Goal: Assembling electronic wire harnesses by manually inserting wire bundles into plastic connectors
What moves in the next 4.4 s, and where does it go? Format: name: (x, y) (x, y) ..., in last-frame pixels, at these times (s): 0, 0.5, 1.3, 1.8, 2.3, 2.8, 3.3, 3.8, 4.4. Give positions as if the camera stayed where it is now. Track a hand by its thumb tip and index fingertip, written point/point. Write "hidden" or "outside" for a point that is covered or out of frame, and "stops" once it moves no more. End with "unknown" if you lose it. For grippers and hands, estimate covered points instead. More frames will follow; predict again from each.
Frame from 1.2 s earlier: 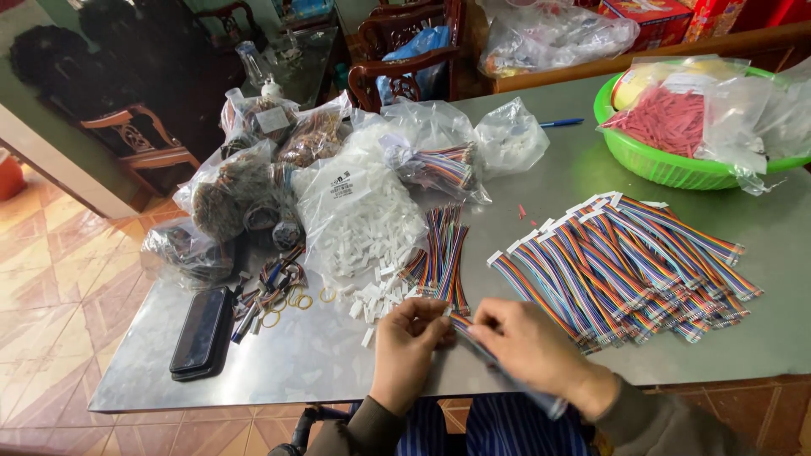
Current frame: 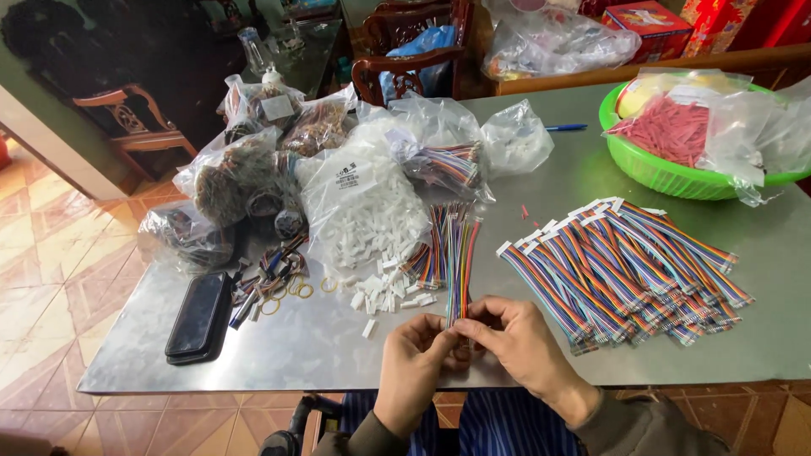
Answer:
multicolored ribbon wire bundle: (459, 289) (455, 308) (490, 329) (469, 365) (474, 374) (480, 381) (475, 363) (482, 323) (480, 309)
small white plastic connector: (369, 328) (369, 328) (369, 328) (369, 328) (369, 328) (369, 328) (369, 328) (401, 317) (444, 303)
left hand: (459, 325)/(453, 339) (455, 331)/(453, 344) (477, 374)/(474, 380) (458, 325)/(455, 321) (452, 318)/(447, 333) (453, 323)/(448, 330) (438, 319)/(432, 338) (369, 325)/(370, 329) (440, 305)/(446, 297)
right hand: (456, 324)/(459, 331) (467, 322)/(463, 325) (479, 302)/(475, 300) (453, 330)/(467, 345) (447, 337)/(461, 355) (449, 343)/(452, 353) (447, 337)/(442, 337) (463, 319)/(467, 334) (468, 316)/(476, 330)

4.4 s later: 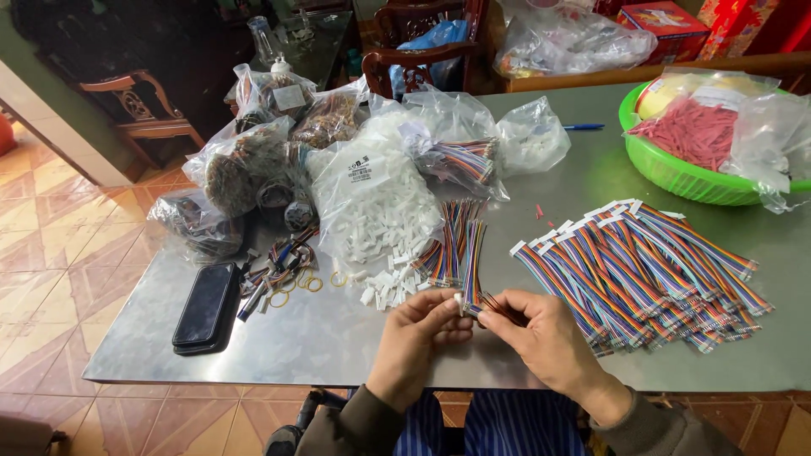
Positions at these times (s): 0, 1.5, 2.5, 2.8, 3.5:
left hand: (455, 304)/(460, 295) (467, 319)/(474, 299) stops

